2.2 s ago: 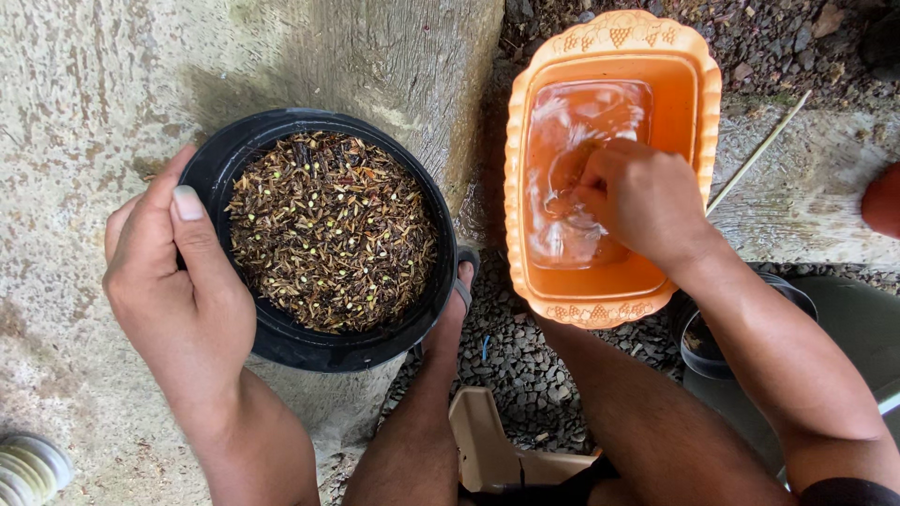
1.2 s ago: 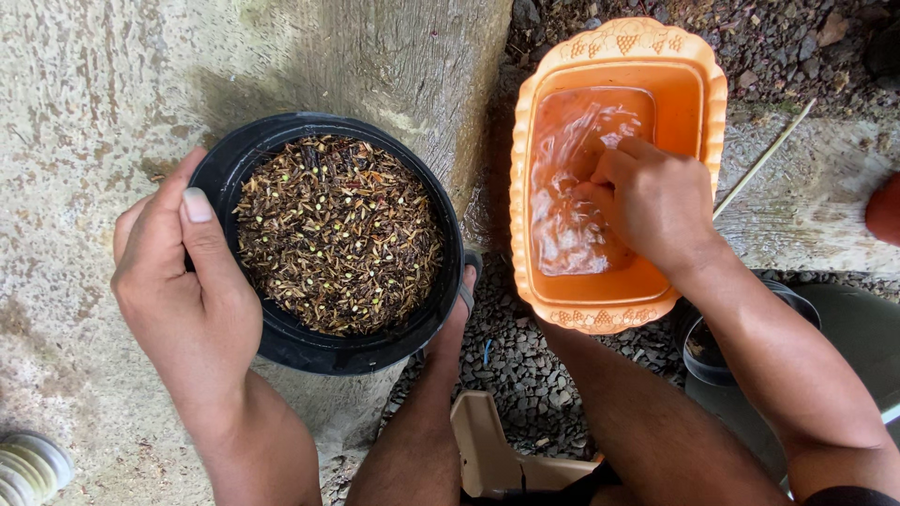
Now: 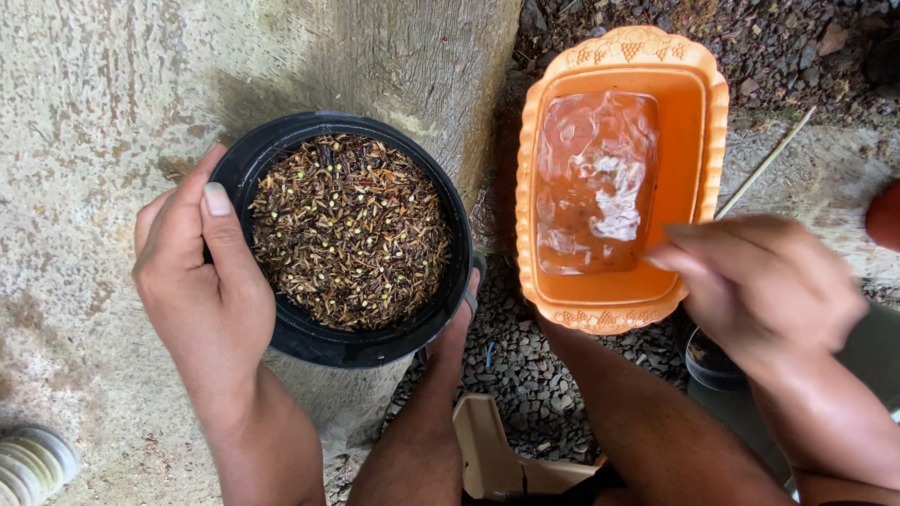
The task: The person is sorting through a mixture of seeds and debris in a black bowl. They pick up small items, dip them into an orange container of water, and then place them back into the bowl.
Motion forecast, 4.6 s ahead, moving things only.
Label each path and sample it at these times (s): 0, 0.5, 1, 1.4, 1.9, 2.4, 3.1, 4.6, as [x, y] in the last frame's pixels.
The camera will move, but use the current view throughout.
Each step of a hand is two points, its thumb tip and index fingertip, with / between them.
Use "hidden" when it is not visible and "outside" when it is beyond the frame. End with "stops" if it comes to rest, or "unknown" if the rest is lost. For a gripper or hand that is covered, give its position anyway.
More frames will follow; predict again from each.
black pot of soil mix and seeds: [336, 239] [363, 221] [378, 204] [385, 190] stops
left hand: [211, 189]/[213, 151] [233, 175]/[237, 146] [253, 166]/[247, 121] [266, 147]/[251, 101] [273, 149]/[254, 99] [284, 138]/[261, 91] [280, 147]/[260, 102] [287, 137]/[264, 92]
right hand: [643, 251]/[672, 233] [609, 194]/[606, 188] [622, 195]/[627, 183] [587, 186]/[581, 174] [475, 223]/[474, 200] [505, 224]/[494, 175] [508, 211]/[487, 164] [497, 213]/[495, 143]

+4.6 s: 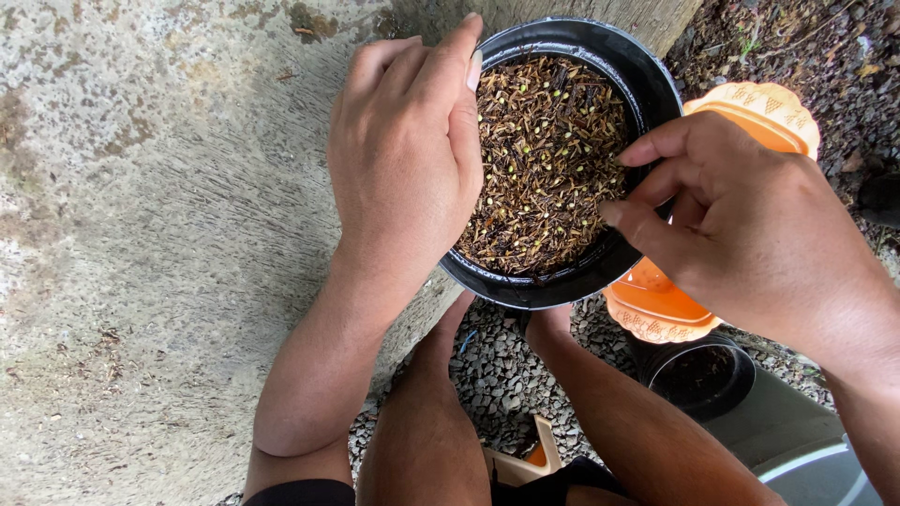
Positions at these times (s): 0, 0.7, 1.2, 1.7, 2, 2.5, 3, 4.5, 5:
black pot of soil mix and seeds: [543, 163] [544, 164] [492, 180] [440, 192] [432, 196] [435, 198] [424, 199] stops
left hand: [468, 79]/[470, 25] [458, 82]/[463, 26] [394, 100]/[413, 59] [368, 101]/[379, 62] [357, 108]/[371, 71] [358, 112]/[371, 75] stops
right hand: [620, 224]/[641, 162] [670, 211]/[685, 187] [678, 230]/[688, 226] [593, 267]/[607, 260] [583, 268]/[592, 253] [599, 271]/[606, 259] [642, 289]/[628, 282] [631, 282]/[628, 274] [640, 286]/[627, 281]

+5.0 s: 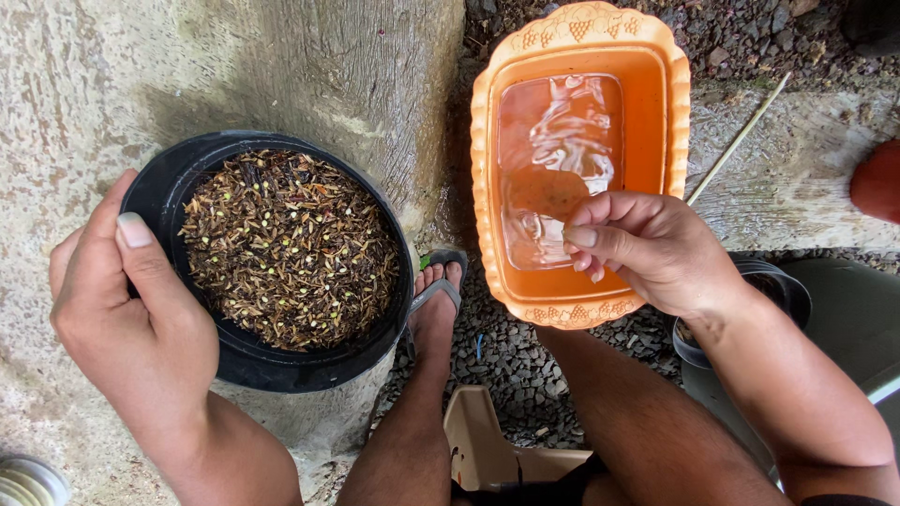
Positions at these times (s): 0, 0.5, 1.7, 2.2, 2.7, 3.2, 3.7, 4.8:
black pot of soil mix and seeds: [269, 260] [269, 261] [308, 236] [304, 242] [290, 250] stops
left hand: [125, 230]/[136, 189] [128, 228]/[139, 187] [161, 198]/[159, 159] [154, 205]/[155, 165] [143, 218]/[148, 179] [142, 222]/[150, 185] [142, 218]/[150, 181] [143, 234]/[155, 190]
right hand: [585, 235]/[573, 234] [609, 224]/[586, 227] [649, 229]/[643, 243] [669, 237]/[657, 269] [641, 253]/[649, 264] [641, 238]/[640, 234] [628, 242]/[608, 210] [639, 222]/[611, 204]

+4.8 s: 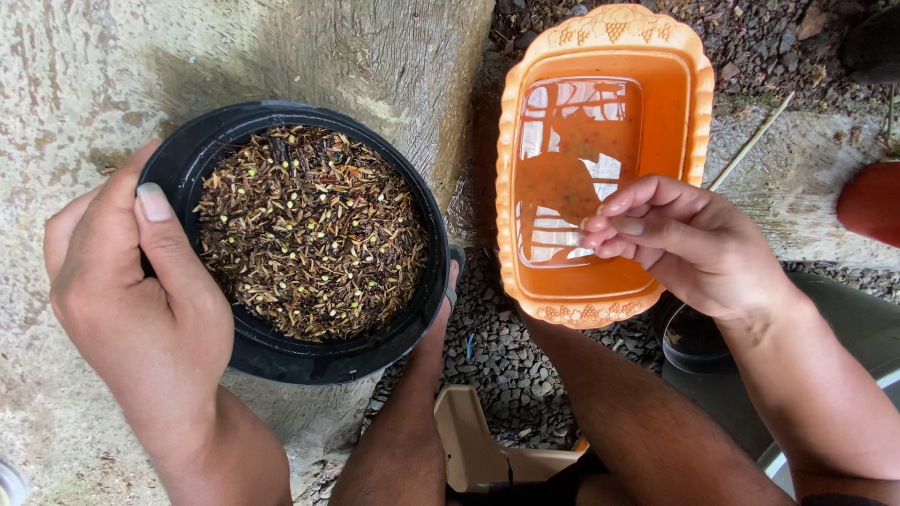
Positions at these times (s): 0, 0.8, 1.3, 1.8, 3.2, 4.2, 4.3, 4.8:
black pot of soil mix and seeds: [297, 242] [309, 228] [307, 233] [290, 239] stops
left hand: [145, 213]/[161, 167] [173, 188]/[148, 137] [185, 195]/[156, 145] [153, 209]/[145, 156] [137, 205]/[140, 162] [143, 201]/[143, 161] [145, 199]/[144, 159] [155, 199]/[146, 154]
right hand: [641, 229]/[617, 211] outside/[823, 311] outside/[847, 325] [581, 213]/[589, 204] [578, 227]/[564, 233] [566, 218]/[565, 208] [565, 213]/[570, 203] [548, 193]/[568, 187]

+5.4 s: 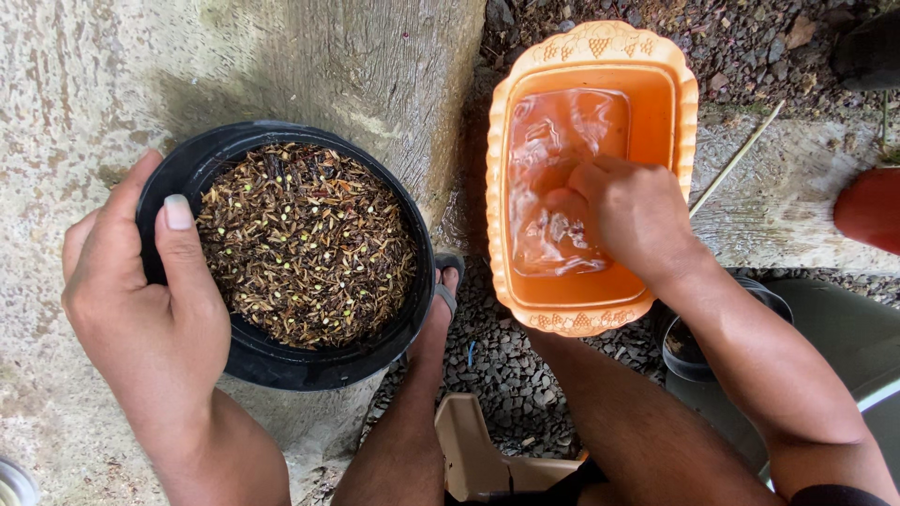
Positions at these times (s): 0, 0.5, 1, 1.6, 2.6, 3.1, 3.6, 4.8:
black pot of soil mix and seeds: [288, 254] [289, 255] [288, 254] [290, 252] [302, 247] [347, 207] [356, 192] [339, 210]
left hand: [169, 210]/[157, 170] [175, 210]/[156, 171] [177, 208]/[158, 169] [181, 197]/[158, 167] [159, 194]/[167, 153] [209, 164]/[211, 117] [230, 138]/[233, 69] [232, 156]/[240, 96]
right hand: [550, 201]/[581, 201] [595, 208]/[589, 198] [588, 206]/[585, 199] [571, 192]/[576, 195] [594, 218]/[589, 209] [633, 193]/[632, 185] [467, 164]/[469, 144] [347, 118]/[325, 96]

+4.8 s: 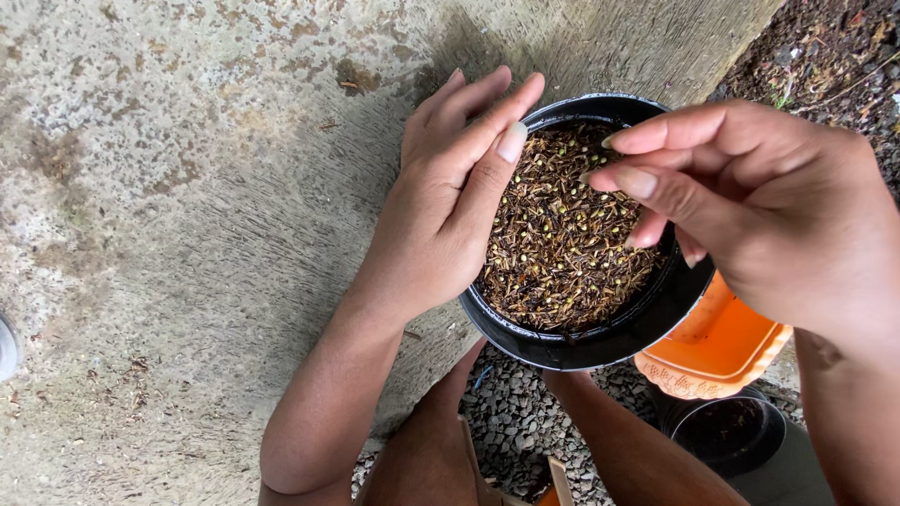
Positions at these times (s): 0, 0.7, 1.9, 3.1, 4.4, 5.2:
black pot of soil mix and seeds: [578, 232] [578, 234] [525, 219] [490, 213] [475, 218] [474, 216]
left hand: [511, 147]/[534, 100] [508, 146]/[536, 95] [409, 179]/[434, 127] [391, 188]/[404, 136] [380, 193]/[390, 140] [380, 189]/[390, 135]
right hand: [647, 167]/[627, 139] [659, 206]/[627, 201] [686, 281]/[691, 273] [691, 326]/[680, 313] [712, 355]/[702, 347] [725, 374]/[718, 378]

